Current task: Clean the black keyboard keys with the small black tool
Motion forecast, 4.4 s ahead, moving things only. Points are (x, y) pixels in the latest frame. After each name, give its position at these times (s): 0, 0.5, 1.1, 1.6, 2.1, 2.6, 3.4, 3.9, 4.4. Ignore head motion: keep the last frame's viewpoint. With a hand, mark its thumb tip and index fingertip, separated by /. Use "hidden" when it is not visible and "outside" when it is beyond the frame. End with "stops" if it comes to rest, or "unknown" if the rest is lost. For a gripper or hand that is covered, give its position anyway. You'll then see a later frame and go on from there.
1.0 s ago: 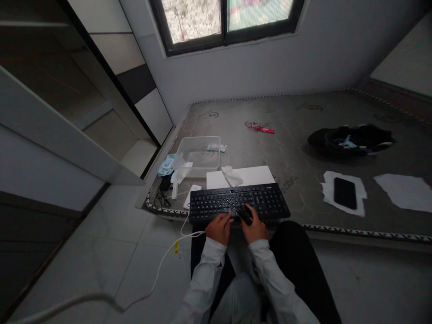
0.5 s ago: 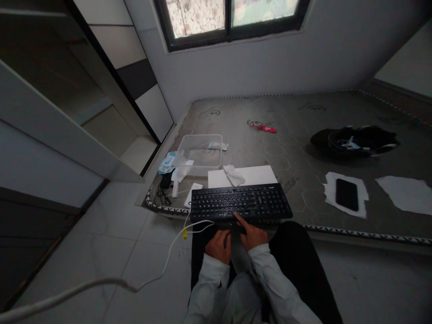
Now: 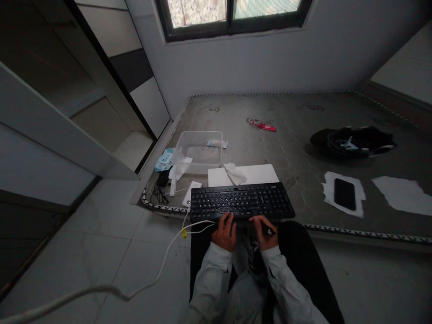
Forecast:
small black cleaning tool: (267, 229) (266, 218) (254, 207) (249, 210) (268, 209) (272, 208) (248, 212) (236, 209) (238, 206)
left hand: (233, 225)/(233, 214) (237, 222)/(234, 212) (235, 223)/(236, 223) (234, 224)/(236, 223) (230, 223)/(233, 223) stops
right hand: (256, 219)/(251, 222) (267, 210)/(260, 216) (253, 197)/(250, 209) (251, 197)/(249, 210) (266, 196)/(265, 208) (268, 196)/(268, 209) (250, 198)/(249, 209) (239, 192)/(240, 202) (237, 192)/(238, 203)

